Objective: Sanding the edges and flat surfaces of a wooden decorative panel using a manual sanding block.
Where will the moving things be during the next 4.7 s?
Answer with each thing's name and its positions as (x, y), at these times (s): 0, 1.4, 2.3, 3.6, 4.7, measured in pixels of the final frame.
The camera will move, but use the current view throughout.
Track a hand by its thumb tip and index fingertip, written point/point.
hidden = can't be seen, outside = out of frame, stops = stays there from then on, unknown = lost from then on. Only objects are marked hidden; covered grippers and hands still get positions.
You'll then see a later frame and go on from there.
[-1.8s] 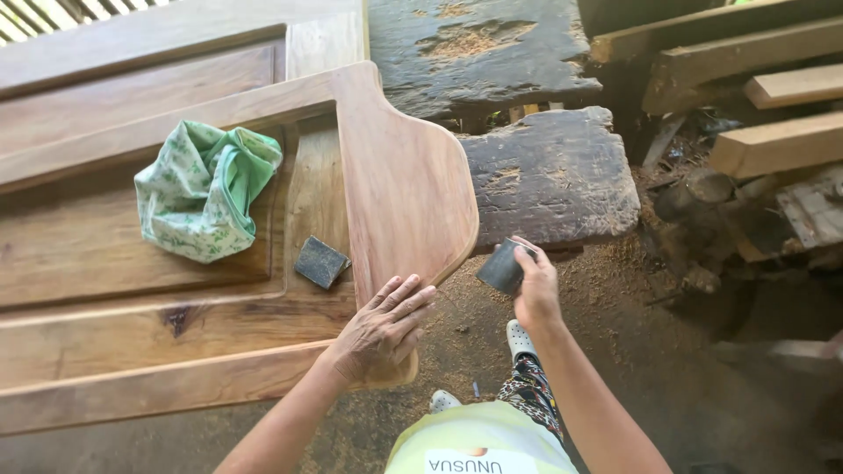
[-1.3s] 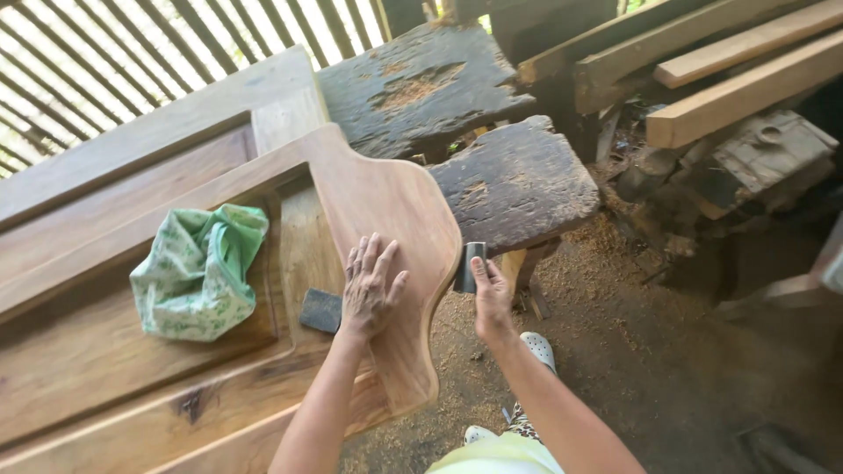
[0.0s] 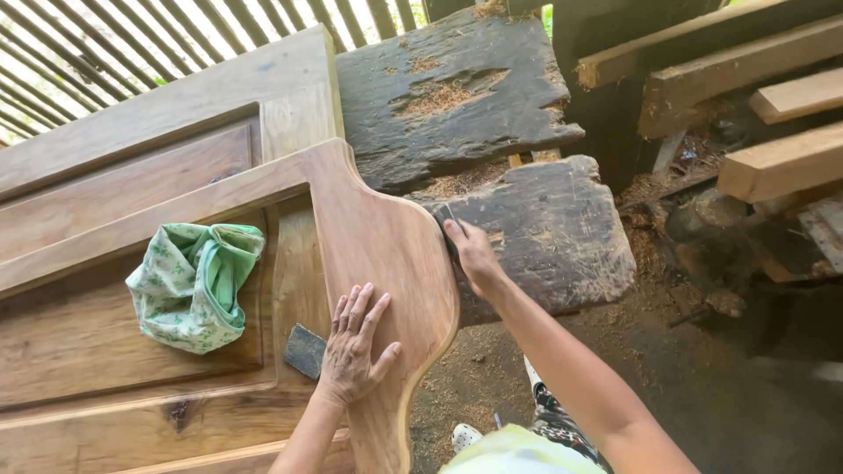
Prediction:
dark gray folded sandpaper block: (447, 226) (456, 345) (406, 199) (369, 191) (355, 177)
right hand: (446, 224)/(432, 229) (454, 343)/(447, 330) (409, 200)/(402, 212) (370, 188)/(365, 200) (353, 172)/(353, 185)

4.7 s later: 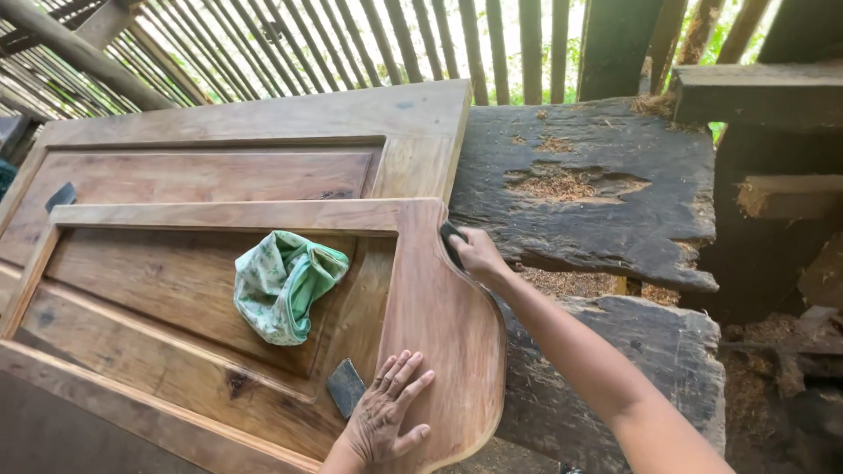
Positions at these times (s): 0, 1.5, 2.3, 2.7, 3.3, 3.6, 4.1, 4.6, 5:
dark gray folded sandpaper block: (452, 242) (478, 444) (507, 429) outside (512, 424) outside outside outside outside
left hand: (428, 425)/(431, 371) (427, 406)/(429, 354) (430, 400)/(433, 351) (445, 398)/(447, 348) (441, 392)/(445, 347) (444, 386)/(447, 343) stops
right hand: (452, 237)/(447, 249) (482, 444)/(477, 429) (503, 422)/(499, 409) outside (503, 418)/(504, 405) outside outside outside outside

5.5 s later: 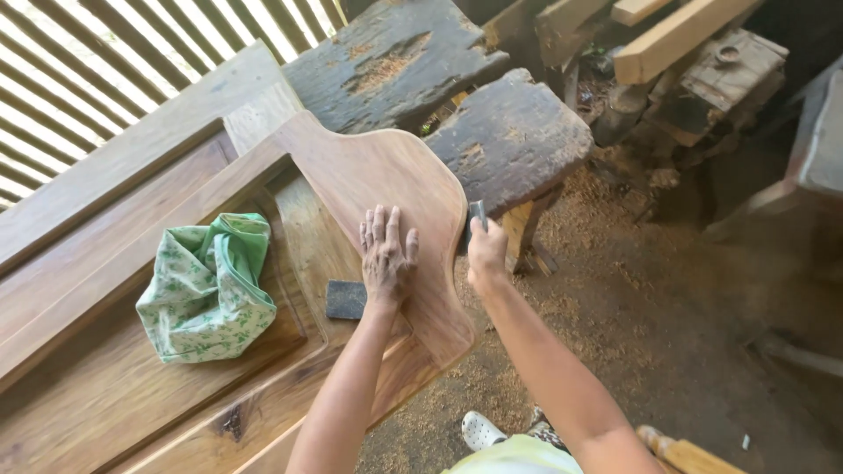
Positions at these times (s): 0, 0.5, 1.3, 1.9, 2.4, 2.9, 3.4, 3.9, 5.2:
dark gray folded sandpaper block: (474, 221) (451, 165) (494, 330) (500, 365) (491, 323) (459, 354) (478, 329) (483, 330) (615, 350)
left hand: (417, 231)/(397, 209) (410, 233)/(396, 211) (424, 221)/(405, 201) (412, 382)/(418, 341) (451, 350)/(444, 308) (448, 314)/(452, 289) (444, 310)/(453, 286) (446, 315)/(460, 288) (533, 292)/(489, 219)
right hand: (475, 221)/(468, 219) (449, 170)/(437, 178) (485, 323)/(476, 312) (509, 352)/(508, 347) (496, 314)/(494, 305) (456, 351)/(448, 341) (471, 328)/(455, 323) (474, 328)/(455, 339) (635, 349)/(631, 345)

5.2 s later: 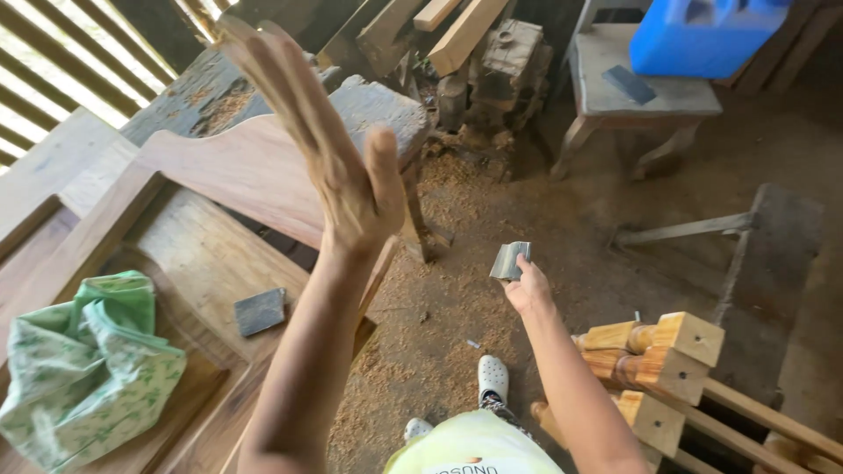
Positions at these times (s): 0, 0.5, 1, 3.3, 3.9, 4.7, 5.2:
dark gray folded sandpaper block: (510, 261) (619, 234) (681, 201) (536, 315) (472, 251) (490, 210) (495, 216)
left hand: (397, 150)/(339, 87) (508, 173)/(493, 125) (515, 319)/(514, 313) (327, 221)/(288, 209) (389, 251)/(388, 228) (363, 237)/(325, 219) (344, 187)/(299, 174)
right hand: (522, 252)/(519, 253) (647, 217)/(626, 223) (693, 205)/(689, 200) (546, 312)/(535, 300) (484, 240)/(477, 234) (500, 200)/(488, 201) (505, 205)/(494, 207)

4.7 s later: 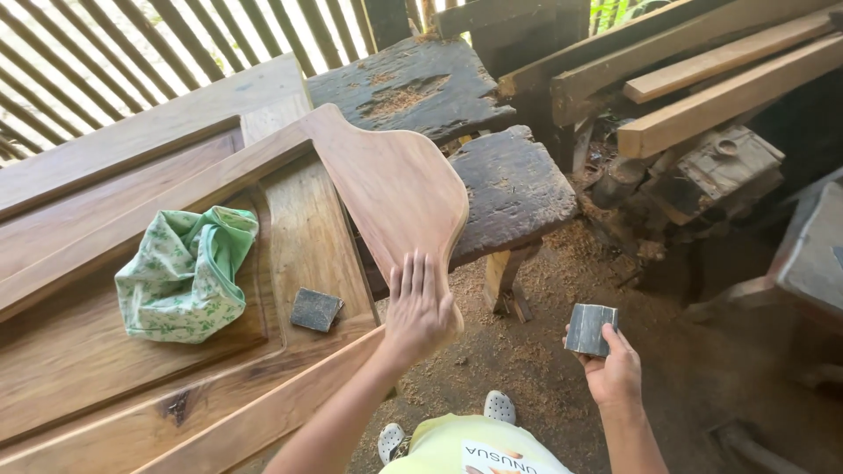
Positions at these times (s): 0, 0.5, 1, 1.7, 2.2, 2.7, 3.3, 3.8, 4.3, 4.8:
dark gray folded sandpaper block: (591, 329) (594, 337) (590, 342) (488, 307) (469, 319) (465, 318) (473, 327) (476, 329) (456, 281) (454, 275)
left hand: (448, 291)/(425, 254) (459, 230)/(427, 197) (452, 172)/(421, 149) (458, 301)/(432, 242) (432, 262)/(419, 225) stops
right hand: (609, 328)/(595, 318) (612, 335)/(599, 326) (606, 338)/(595, 329) (496, 306)/(488, 294) (460, 319)/(454, 302) (464, 312)/(453, 303) (471, 328)/(458, 316) (468, 329)/(458, 313) (455, 284)/(447, 271) (450, 283)/(444, 268)

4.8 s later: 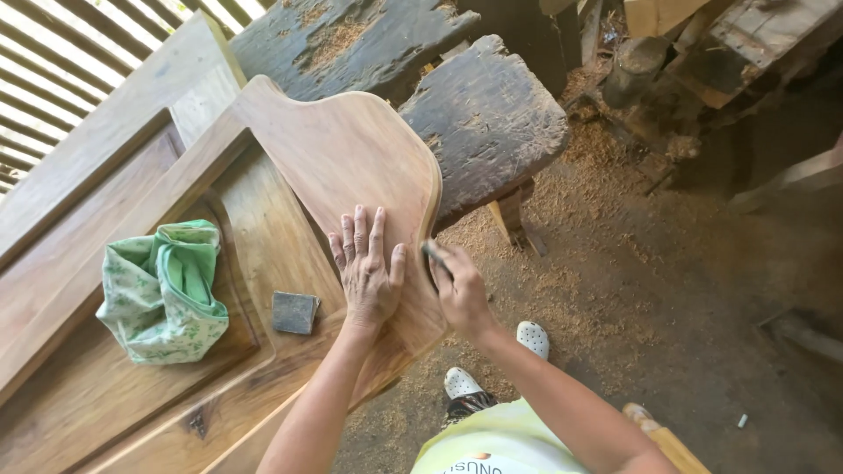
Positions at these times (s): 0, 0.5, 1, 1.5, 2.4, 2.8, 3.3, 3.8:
dark gray folded sandpaper block: (432, 259) (444, 299) (446, 305) (432, 290) (430, 272) (453, 308) (439, 289) (438, 239)
right hand: (429, 270)/(419, 254) (441, 302)/(430, 283) (438, 305)/(429, 292) (425, 292)/(423, 277) (428, 276)/(422, 261) (441, 306)/(435, 289) (441, 290)/(429, 279) (437, 245)/(424, 252)

